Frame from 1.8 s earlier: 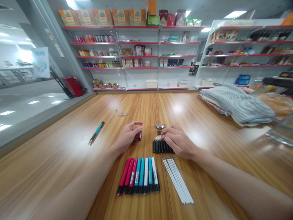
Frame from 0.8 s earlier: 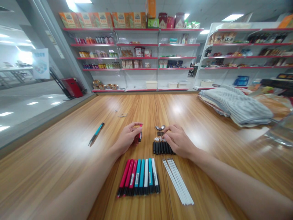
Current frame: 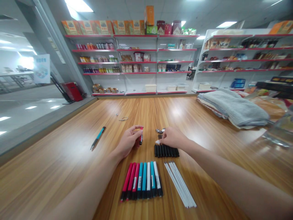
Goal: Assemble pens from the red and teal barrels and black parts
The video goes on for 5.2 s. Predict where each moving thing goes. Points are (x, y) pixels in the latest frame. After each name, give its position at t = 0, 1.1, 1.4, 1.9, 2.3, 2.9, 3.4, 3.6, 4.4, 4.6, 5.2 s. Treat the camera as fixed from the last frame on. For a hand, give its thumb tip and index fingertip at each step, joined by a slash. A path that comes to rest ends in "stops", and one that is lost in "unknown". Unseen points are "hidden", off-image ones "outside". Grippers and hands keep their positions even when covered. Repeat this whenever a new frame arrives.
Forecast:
red pen barrel: (141, 136) (144, 133) (146, 136) (150, 139) (150, 139) (149, 142) (143, 138) hidden hidden hidden hidden
white ink refill: (185, 184) (185, 184) (185, 184) (185, 184) (185, 184) (185, 184) (185, 184) (186, 183) (196, 181) (201, 178) (168, 132)
small white plastic pen insert: hidden (167, 133) (162, 135) (160, 139) (159, 139) (153, 137) (149, 135) (149, 134) (149, 135) (150, 135) (152, 138)
left hand: (143, 130)/(144, 128) (147, 134)/(149, 131) (149, 137)/(151, 136) (160, 141)/(158, 144) (159, 140)/(157, 143) (158, 143)/(159, 147) (147, 135)/(148, 140) (148, 136)/(148, 140) (148, 136)/(149, 141) (149, 136)/(148, 141) (151, 139)/(150, 143)
right hand: (160, 141)/(165, 142) (170, 134)/(170, 135) (166, 139)/(162, 137) (164, 143)/(159, 140) (164, 143)/(160, 140) (163, 146)/(159, 145) (180, 172)/(190, 168) (182, 175)/(191, 170) (191, 175)/(193, 172) (195, 170)/(197, 171) (176, 128)/(176, 129)

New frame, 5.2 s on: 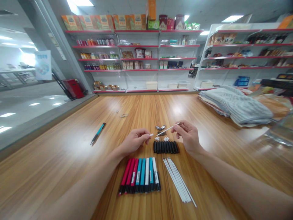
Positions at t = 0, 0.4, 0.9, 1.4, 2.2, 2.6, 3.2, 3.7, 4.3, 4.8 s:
white ink refill: (168, 129) (165, 129) (164, 130) (164, 130) (163, 130) (162, 132) (157, 137) (155, 138) (157, 138) (147, 130)
left hand: (151, 135)/(150, 140) (151, 135)/(151, 140) (150, 136)/(151, 140) (150, 135)/(149, 140) (149, 135)/(149, 139) (150, 136)/(150, 140) (152, 138)/(152, 142) (153, 139)/(153, 142) (157, 140)/(159, 140) (147, 132)/(147, 136)
right hand: (176, 125)/(176, 127) (175, 126)/(174, 127) (174, 127)/(173, 127) (174, 128)/(173, 128) (173, 129)/(172, 129) (171, 131)/(170, 133) (166, 137)/(165, 138) (164, 138)/(163, 137) (163, 138)/(160, 138) (174, 128)/(171, 127)

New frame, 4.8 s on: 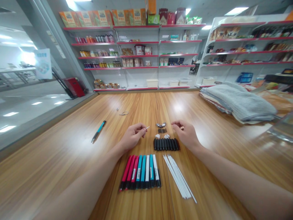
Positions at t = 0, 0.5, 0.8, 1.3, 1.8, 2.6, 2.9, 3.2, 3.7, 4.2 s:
white ink refill: (147, 128) (148, 128) (148, 128) (150, 129) (149, 130) (149, 130) (149, 130) (150, 130) (152, 134) (153, 134)
small metal spring: hidden hidden hidden (165, 131) (165, 131) (165, 131) (166, 130) (170, 129) (157, 133) (156, 133)
left hand: (147, 130)/(147, 134) (147, 130)/(147, 134) (148, 131)/(147, 135) (149, 130)/(148, 136) (149, 131)/(148, 136) (149, 131)/(148, 137) (149, 131)/(148, 137) (149, 131)/(148, 137) (151, 134)/(151, 139) (152, 135)/(152, 139)
right hand: (174, 125)/(172, 125) (174, 127)/(171, 127) (172, 129)/(170, 128) (171, 124)/(170, 123) (168, 128)/(167, 127) (171, 129)/(167, 130) (171, 130)/(167, 130) (173, 128)/(172, 130) (162, 133)/(158, 132) (161, 136)/(157, 135)

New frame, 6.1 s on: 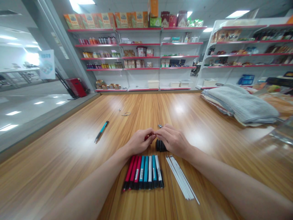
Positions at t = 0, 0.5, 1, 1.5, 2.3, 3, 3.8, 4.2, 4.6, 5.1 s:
right hand: (160, 136)/(156, 135) (174, 123)/(169, 122) (174, 128)/(167, 119) (175, 128)/(168, 117) (172, 128)/(169, 121) (170, 127)/(168, 125) (172, 127)/(171, 128) (171, 128)/(171, 129) (173, 127)/(176, 127) (176, 142)/(186, 144)

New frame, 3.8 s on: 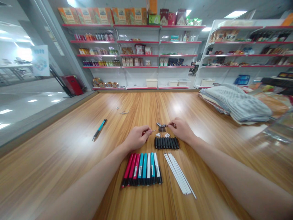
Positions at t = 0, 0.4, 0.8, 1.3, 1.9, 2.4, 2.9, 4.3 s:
black pen grip: (177, 143) (177, 143) (177, 143) (180, 144) (180, 144) (177, 136) (164, 125) (158, 129)
left hand: (152, 131)/(150, 136) (152, 131)/(150, 137) (152, 131)/(151, 137) (152, 131)/(150, 137) (152, 131)/(150, 137) (152, 131)/(150, 137) (152, 131)/(150, 137) (152, 132)/(155, 131)
right hand: (170, 125)/(169, 126) (169, 126)/(169, 127) (172, 125)/(174, 125) (174, 140)/(184, 141) (173, 139)/(183, 141) (177, 131)/(180, 135) (169, 124)/(167, 127) (164, 130)/(160, 127)

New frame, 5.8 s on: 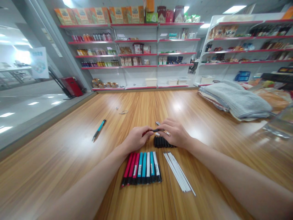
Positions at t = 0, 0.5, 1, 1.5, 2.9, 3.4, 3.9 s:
right hand: (160, 133)/(157, 130) (160, 133)/(159, 131) (159, 133)/(159, 132) (160, 134)/(159, 133) (171, 120)/(168, 119) (167, 125)/(167, 125) (166, 123)/(165, 124)

